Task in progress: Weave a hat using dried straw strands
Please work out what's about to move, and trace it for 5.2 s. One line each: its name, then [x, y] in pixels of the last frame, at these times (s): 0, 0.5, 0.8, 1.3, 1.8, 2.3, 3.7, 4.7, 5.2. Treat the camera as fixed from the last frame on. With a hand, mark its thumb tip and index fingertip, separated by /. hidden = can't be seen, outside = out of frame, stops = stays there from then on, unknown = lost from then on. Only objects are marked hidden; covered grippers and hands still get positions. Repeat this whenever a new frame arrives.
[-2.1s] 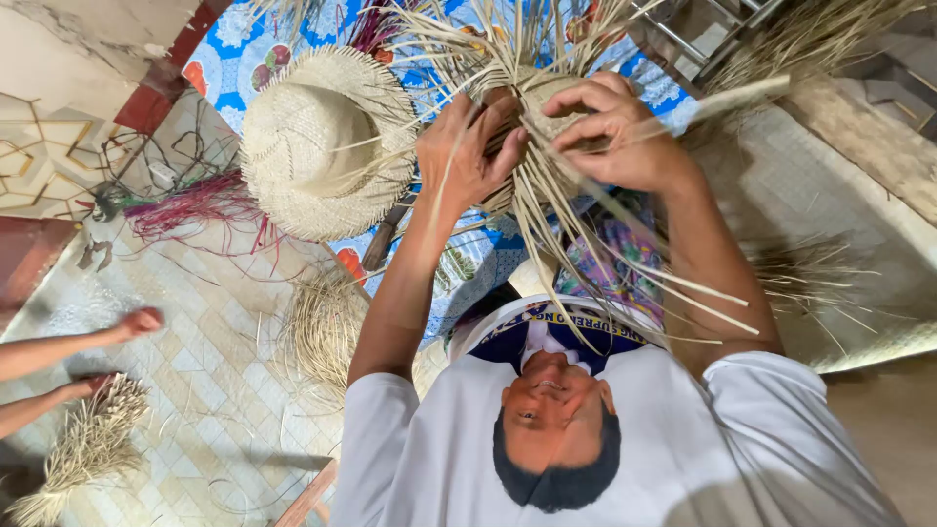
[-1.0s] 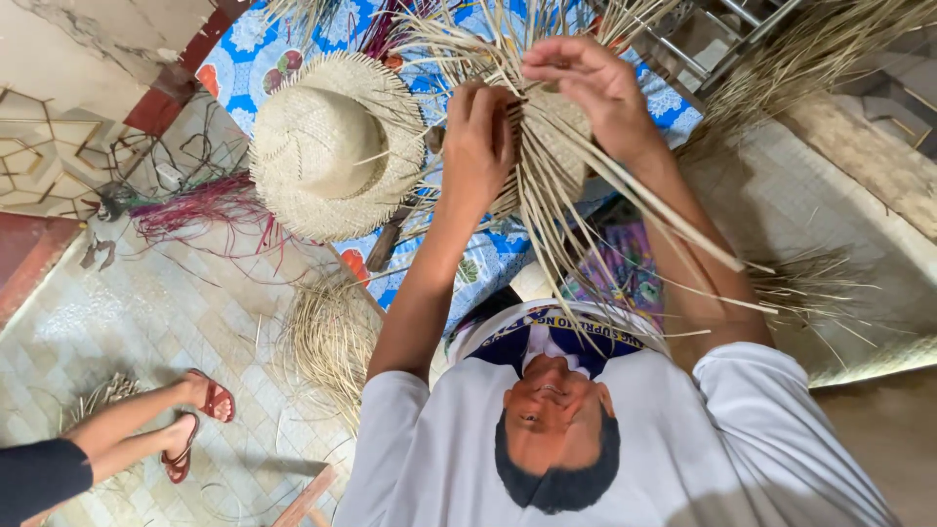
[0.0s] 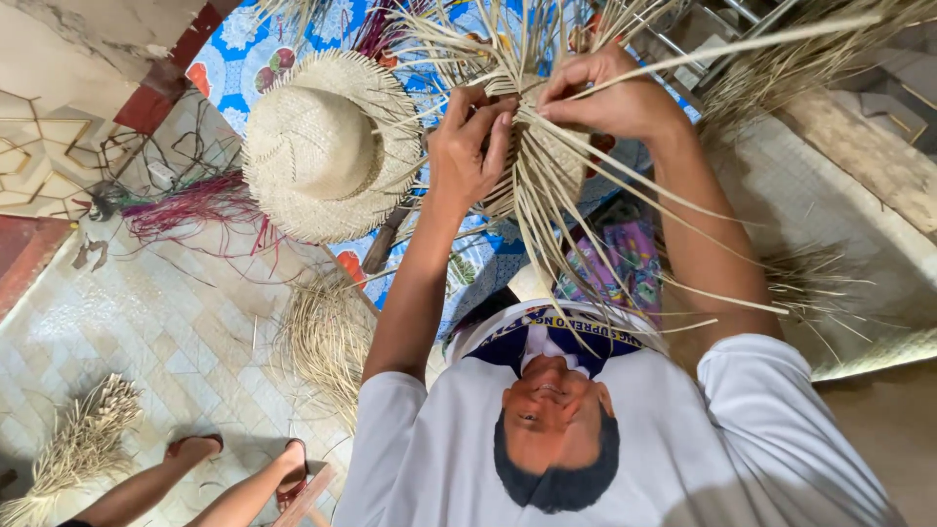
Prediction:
left hand: [503, 114]/[511, 99] [529, 128]/[520, 106] [530, 130]/[519, 116] [536, 136]/[522, 100] [497, 119]/[499, 103] [469, 97]/[461, 111] [469, 98]/[457, 140] stops
right hand: [538, 112]/[540, 111] [501, 81]/[500, 73] [513, 48]/[510, 34] [498, 69]/[480, 45] [473, 90]/[426, 78] [538, 110]/[514, 92] [535, 102]/[507, 53] [496, 95]/[502, 91] [478, 76]/[493, 73]

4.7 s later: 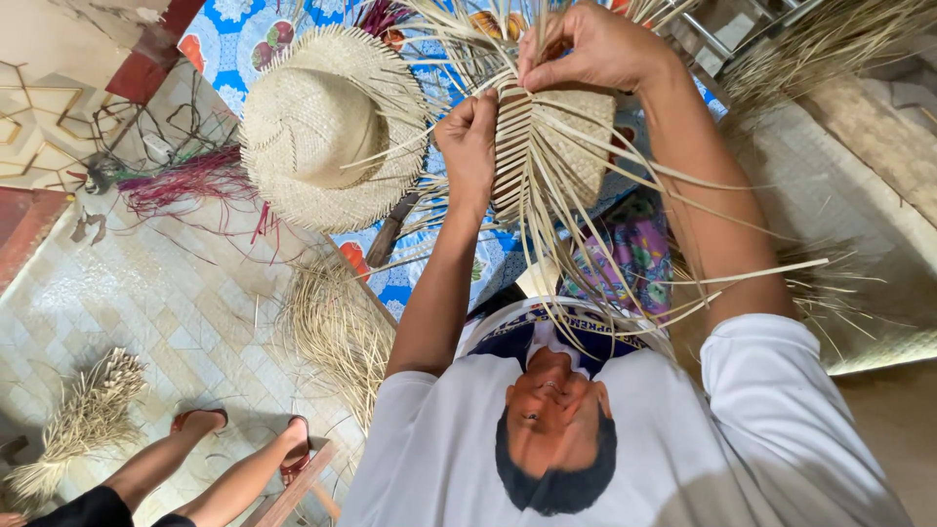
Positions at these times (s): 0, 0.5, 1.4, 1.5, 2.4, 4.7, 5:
partly woven straw hat on a wooden form: [553, 143] [552, 141] [550, 146] [552, 147] [537, 159] [548, 131] [548, 131]
left hand: [490, 92]/[475, 136] [489, 94]/[472, 137] [488, 90]/[472, 135] [488, 92]/[470, 135] [486, 94]/[471, 138] [477, 135]/[470, 173] [471, 135]/[464, 174]
right hand: [520, 88]/[526, 84] [500, 63]/[516, 61] [534, 113]/[526, 96] [535, 110]/[525, 96] [577, 192]/[507, 152] [575, 110]/[552, 106] [458, 514]/[416, 482]

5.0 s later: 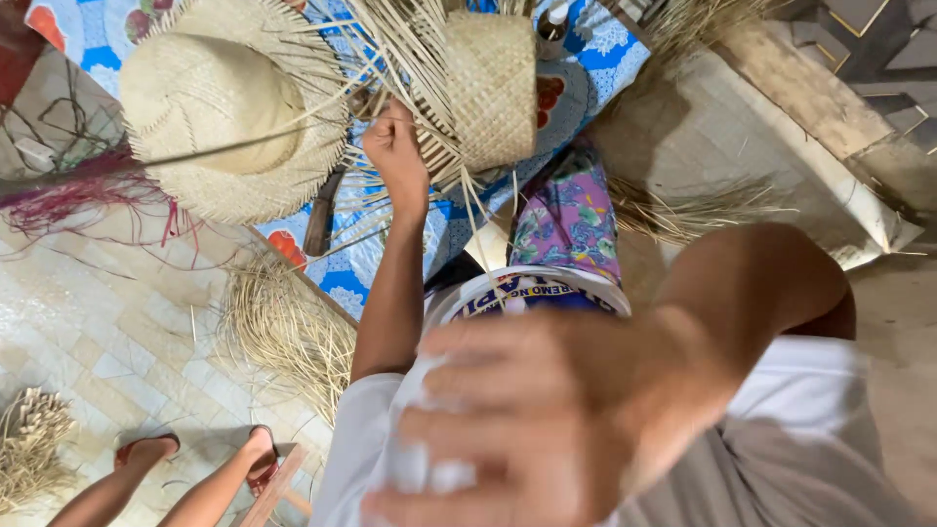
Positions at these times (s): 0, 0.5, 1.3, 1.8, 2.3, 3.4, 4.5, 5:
partly woven straw hat on a wooden form: [476, 91] [477, 93] [465, 97] [465, 111] [453, 113] [464, 101] [478, 101] [469, 101]
left hand: [394, 102]/[392, 145] [392, 106]/[401, 147] [438, 53]/[404, 91] [461, 34]/[445, 82] [434, 54]/[431, 27] [460, 26]/[465, 6] [419, 63]/[423, 28] [412, 44]/[420, 4]
right hand: [411, 519]/[361, 491] [605, 123]/[601, 103] [479, 84]/[468, 30] [474, 88]/[472, 39] [472, 91]/[466, 40] [472, 79]/[468, 29] [537, 76]/[530, 16] [596, 36]/[644, 8]

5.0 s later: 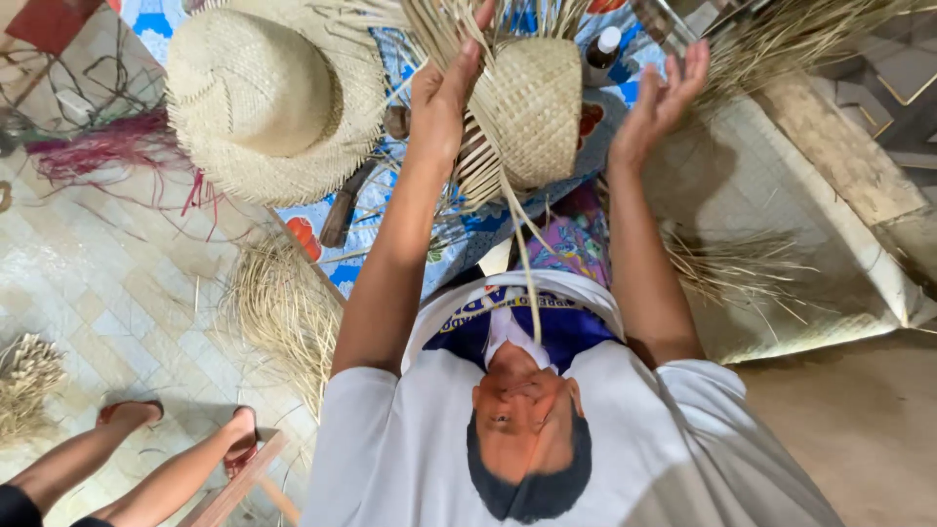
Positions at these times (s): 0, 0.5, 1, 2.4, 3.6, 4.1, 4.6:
brown glass bottle with white cap: [600, 57] [653, 98] [517, 162] [505, 190] [507, 14] [586, 29] [613, 10]
left hand: [475, 47]/[489, 8] [470, 49]/[483, 49] [474, 41]/[461, 76] [482, 39]/[497, 5] [476, 42]/[490, 10] [478, 48]/[467, 18] [490, 38]/outside
right hand: [655, 65]/[708, 44] [703, 72]/[696, 53] [579, 138]/[528, 139] [573, 169]/[519, 164] outside outside outside

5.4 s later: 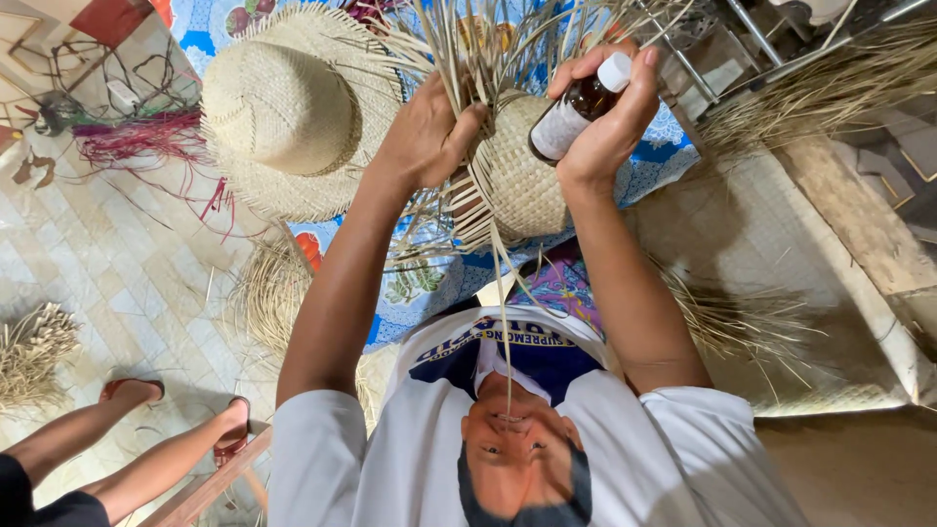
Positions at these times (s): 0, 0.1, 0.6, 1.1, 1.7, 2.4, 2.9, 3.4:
brown glass bottle with white cap: [578, 108] [577, 107] [566, 112] [531, 173] [518, 63] [515, 47] [544, 102] hidden
left hand: [480, 103]/[490, 83] [489, 96]/[484, 125] [470, 93]/[484, 101] [461, 88]/[434, 142] [462, 82]/[434, 134] [461, 77]/[430, 130] [463, 82]/[431, 130] [456, 83]/[427, 134]
right hand: [652, 60]/[582, 78] [655, 59]/[582, 76] [643, 63]/[579, 78] [565, 151]/[537, 125] outside/[514, 13] outside/[504, 11] [581, 48]/[539, 84] unknown

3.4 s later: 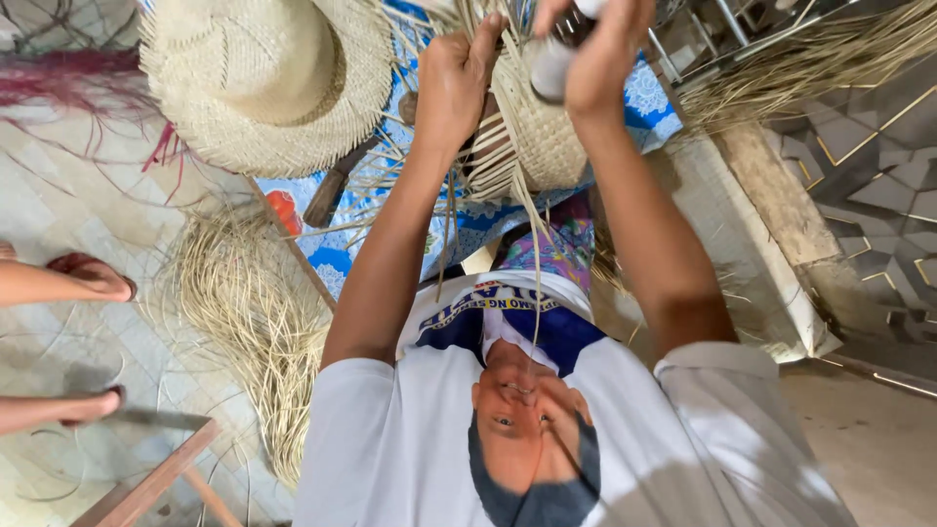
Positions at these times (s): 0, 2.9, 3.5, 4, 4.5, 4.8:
partly woven straw hat on a wooden form: [530, 124] [532, 120] [545, 113] [536, 107] [533, 108] [527, 103]
brown glass bottle with white cap: hidden hidden [573, 219] [560, 120] [544, 2] [571, 96]
left hand: [496, 16]/[458, 72] [477, 132]/[464, 85] [473, 128]/[479, 92] [484, 125]/[477, 94] stops

